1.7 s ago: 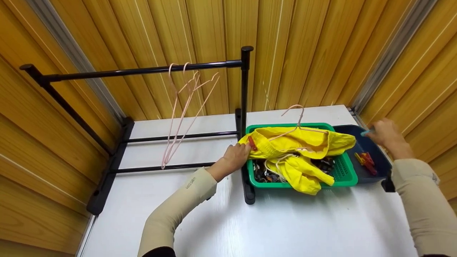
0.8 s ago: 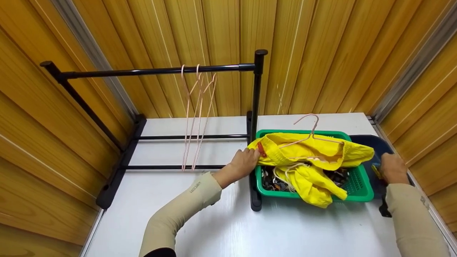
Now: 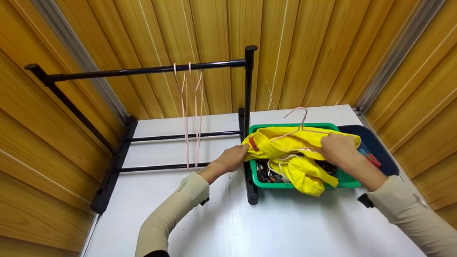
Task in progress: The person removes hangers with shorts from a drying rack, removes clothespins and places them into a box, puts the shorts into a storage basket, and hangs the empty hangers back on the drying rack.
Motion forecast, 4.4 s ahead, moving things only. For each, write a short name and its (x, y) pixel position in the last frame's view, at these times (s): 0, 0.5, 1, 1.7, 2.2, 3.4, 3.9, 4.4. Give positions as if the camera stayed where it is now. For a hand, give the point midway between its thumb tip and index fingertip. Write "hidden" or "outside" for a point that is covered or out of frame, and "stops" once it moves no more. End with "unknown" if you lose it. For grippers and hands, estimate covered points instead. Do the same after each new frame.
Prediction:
red clothespin: (253, 144) (253, 144) (253, 144) (253, 144) (255, 145) (369, 102) hidden hidden
right hand: (326, 153) (268, 146) (257, 147) (254, 149) (257, 151) (375, 101) (383, 155) (383, 159)

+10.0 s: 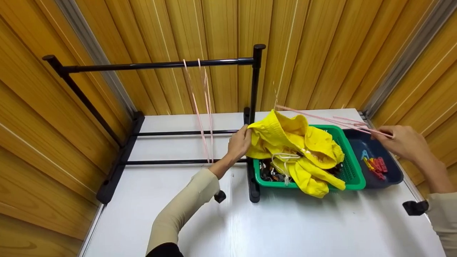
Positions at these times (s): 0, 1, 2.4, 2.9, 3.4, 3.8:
yellow shorts: (298, 148) (304, 158) (307, 150) (307, 150) (307, 154) hidden
pink wire hanger: (336, 122) (264, 116) (207, 108) stops
left hand: (256, 134) (291, 171) (289, 172) (290, 170) (298, 164) unknown
right hand: (376, 137) (292, 140) (212, 134) (251, 133) (332, 161) unknown

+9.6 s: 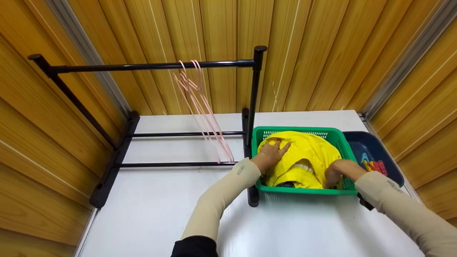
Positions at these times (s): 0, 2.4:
right hand: (334, 189) (305, 157)

